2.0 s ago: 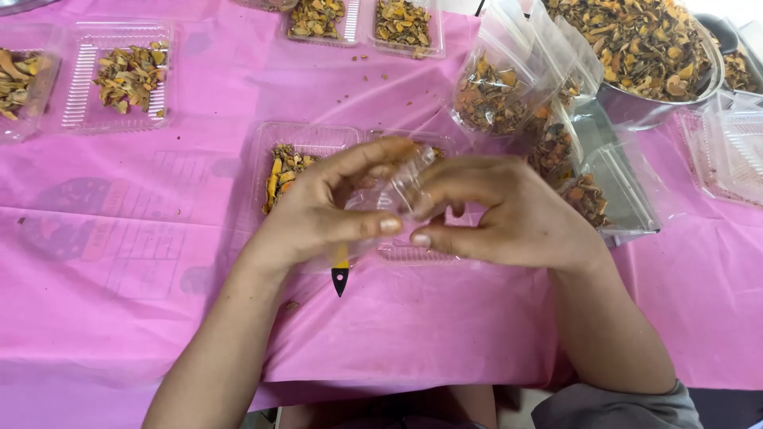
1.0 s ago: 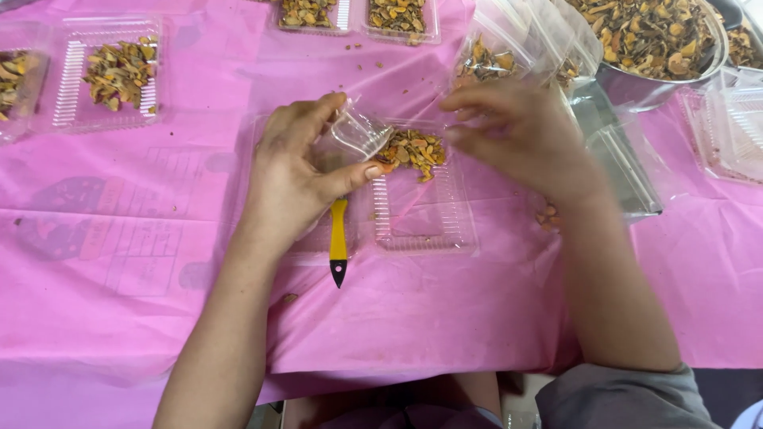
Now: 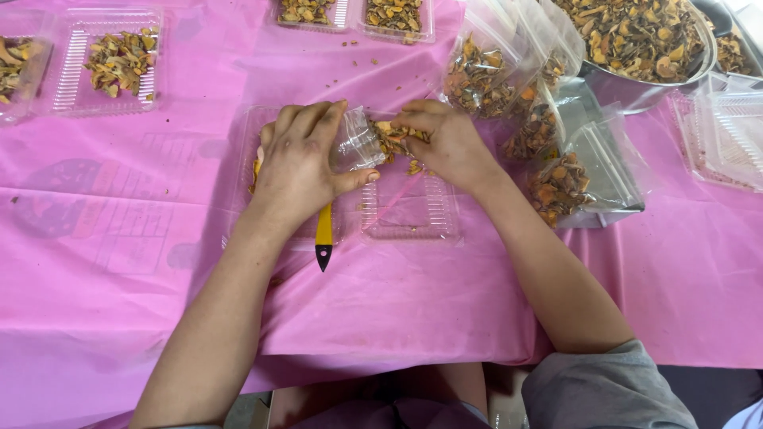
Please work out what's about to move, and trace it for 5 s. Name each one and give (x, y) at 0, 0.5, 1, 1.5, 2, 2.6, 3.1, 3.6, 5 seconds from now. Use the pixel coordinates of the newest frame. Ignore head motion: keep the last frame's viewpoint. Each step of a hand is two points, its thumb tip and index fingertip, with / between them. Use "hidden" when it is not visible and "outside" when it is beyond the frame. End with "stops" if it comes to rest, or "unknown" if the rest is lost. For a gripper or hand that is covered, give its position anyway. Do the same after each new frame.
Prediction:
small clear zip bag: (359, 143) (391, 129) (390, 138) (393, 136) (402, 135) (396, 135) (385, 105) (370, 101) (405, 147)
bunch of dried orange-brown root slices: (397, 138) (423, 125) (411, 138) (410, 140) (409, 141) (400, 143) (392, 112) (357, 145) (409, 145)
left hand: (369, 181)/(342, 107) (403, 161)/(387, 96) (409, 168)/(383, 104) (401, 169)/(380, 101) (410, 174)/(391, 96) (405, 165)/(389, 105) (406, 125)/(375, 66) (395, 107)/(390, 61) (408, 185)/(398, 115)
right hand: (405, 144)/(389, 122) (414, 130)/(403, 104) (422, 137)/(400, 92) (418, 134)/(415, 76) (422, 120)/(427, 70) (448, 105)/(438, 73) (408, 185)/(400, 130) (411, 167)/(384, 144) (426, 149)/(411, 105)

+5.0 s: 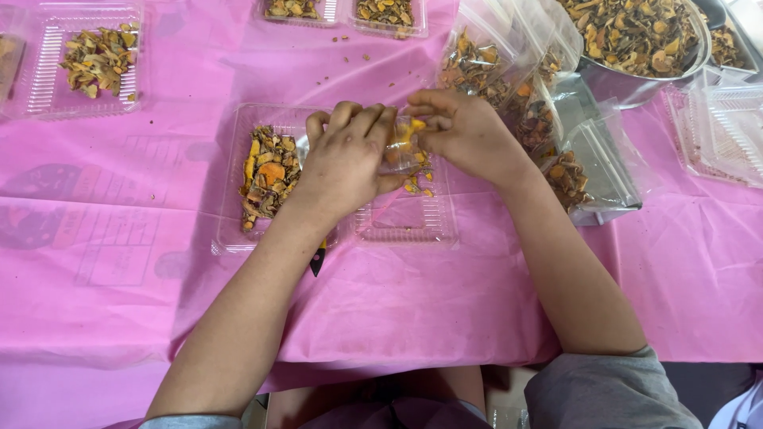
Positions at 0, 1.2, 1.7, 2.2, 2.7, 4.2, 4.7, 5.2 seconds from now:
small clear zip bag: (399, 145) (347, 99) (346, 98) (381, 130) (386, 126) (387, 125) (393, 121) (398, 138)
bunch of dried orange-brown root slices: (403, 143) (339, 139) (336, 142) (363, 139) (383, 137) (382, 137) (394, 127) (396, 144)
left hand: (402, 184)/(392, 112) (368, 101)/(346, 44) (368, 95)/(362, 51) (384, 161)/(372, 90) (395, 163)/(371, 90) (404, 157)/(385, 78) (407, 160)/(385, 78) (409, 174)/(391, 94)
right hand: (420, 148)/(405, 102) (425, 152)/(403, 130) (406, 177)/(370, 144) (421, 141)/(403, 120) (399, 122)/(406, 95) (413, 121)/(414, 90) (429, 121)/(427, 77) (425, 127)/(404, 84)

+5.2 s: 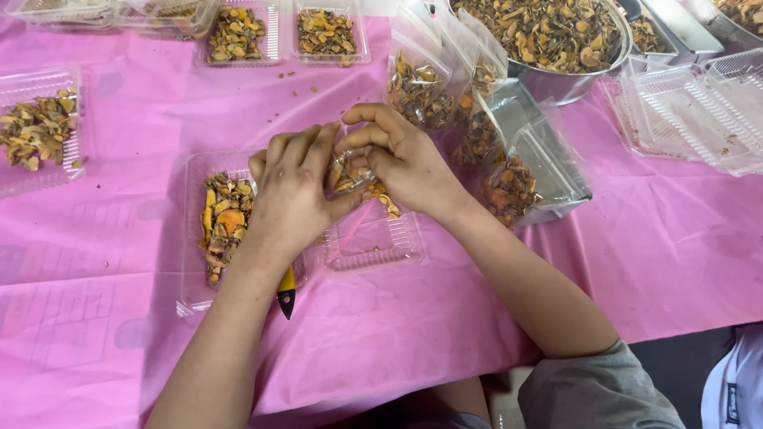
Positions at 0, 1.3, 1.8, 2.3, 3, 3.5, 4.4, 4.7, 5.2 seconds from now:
small clear zip bag: (348, 167) (363, 151) (315, 142) (349, 158) (293, 140) (291, 142) (302, 145) (333, 160) (353, 173)
bunch of dried orange-brown root slices: (347, 173) (356, 163) (315, 160) (347, 184) (287, 157) (284, 161) (295, 161) (308, 164) (329, 170)
left hand: (364, 199)/(334, 126) (377, 183)/(347, 124) (350, 165)/(288, 90) (381, 186)/(326, 113) (335, 158)/(264, 87) (327, 159)/(262, 93) (332, 166)/(276, 100) (355, 184)/(310, 114) (368, 200)/(341, 127)
right hand: (369, 155)/(341, 117) (389, 117)/(379, 88) (396, 112)/(387, 98) (347, 217)/(338, 190) (326, 201)/(323, 173) (333, 189)/(334, 184) (367, 193)/(339, 177) (365, 162)/(354, 153) (365, 165)/(349, 136)

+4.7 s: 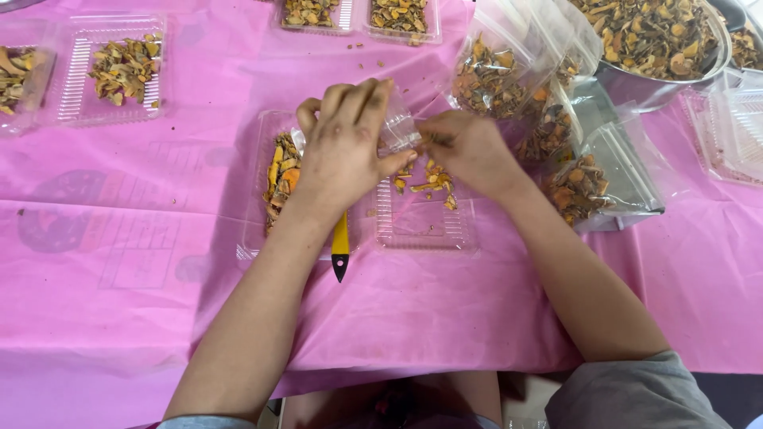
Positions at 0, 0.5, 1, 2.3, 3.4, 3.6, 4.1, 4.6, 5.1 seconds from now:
small clear zip bag: (397, 133) (416, 149) (414, 145) (376, 109) (413, 136) (419, 137) (417, 132) (418, 137) (391, 113)
bunch of dried orange-brown root slices: (373, 134) (392, 143) (410, 151) (380, 145) (402, 144) (407, 146) (409, 137) (412, 140) (387, 128)
left hand: (413, 161)/(384, 83) (425, 179)/(414, 100) (426, 179)/(409, 107) (396, 104)/(374, 56) (430, 167)/(404, 82) (443, 165)/(410, 84) (439, 163)/(406, 79) (442, 167)/(409, 81) (421, 123)/(372, 51)
right hand: (426, 140)/(416, 130) (432, 142)/(421, 110) (440, 134)/(416, 107) (454, 209)/(412, 166) (459, 112)/(456, 89) (428, 110)/(428, 93) (452, 116)/(429, 88) (440, 117)/(422, 101) (499, 67)/(495, 62)

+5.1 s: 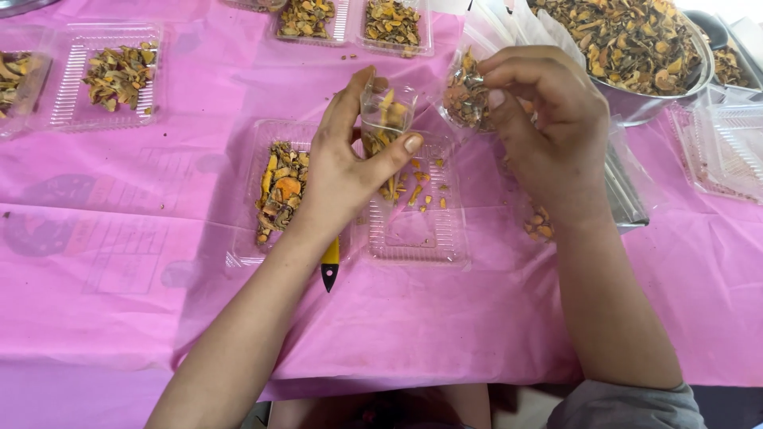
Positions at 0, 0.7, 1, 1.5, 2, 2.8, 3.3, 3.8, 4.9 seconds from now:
small clear zip bag: (386, 129) (368, 120) (365, 121) (364, 122) (406, 146) (420, 149) (415, 139) (416, 147) (394, 133)
bunch of dried orange-brown root slices: (383, 143) (376, 148) (372, 149) (367, 146) (397, 155) (412, 158) (410, 149) (410, 149) (389, 140)
left hand: (416, 140)/(369, 68) (392, 116)/(347, 58) (390, 117)/(345, 58) (393, 123)/(343, 59) (417, 181)/(394, 92) (444, 180)/(420, 96) (445, 171)/(398, 81) (444, 175)/(404, 95) (429, 153)/(377, 68)
right hand: (493, 87)/(488, 82) (405, 191)/(394, 188) (432, 183)/(421, 148) (432, 199)/(414, 197) (446, 149)/(428, 140) (462, 158)/(423, 114) (472, 158)/(437, 109) (453, 168)/(415, 132) (455, 190)/(436, 170)

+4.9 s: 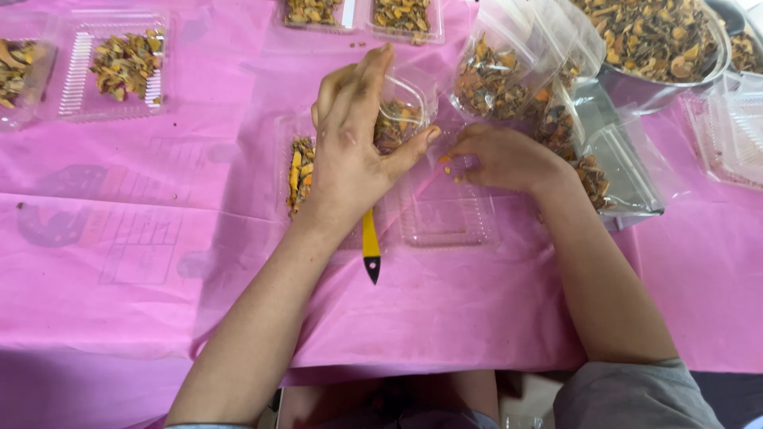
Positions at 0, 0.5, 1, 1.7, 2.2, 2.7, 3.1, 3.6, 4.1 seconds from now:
small clear zip bag: (402, 117) (406, 117) (423, 124) (413, 128) (420, 129) (404, 128) (414, 130) stops
bunch of dried orange-brown root slices: (397, 124) (400, 124) (413, 136) (408, 135) (410, 141) (399, 135) (410, 137) stops
left hand: (436, 137)/(386, 49) (438, 139)/(391, 51) (443, 156)/(412, 74) (440, 156)/(408, 71) (441, 160)/(409, 83) (434, 149)/(396, 67) (441, 153)/(407, 70) stops
right hand: (460, 177)/(440, 157) (456, 152)/(443, 155) (479, 84)/(480, 76) (442, 161)/(451, 161) (474, 92)/(462, 90) (439, 176)/(432, 172) (432, 185)/(435, 178) (433, 166)/(448, 171) (436, 168)/(451, 172)

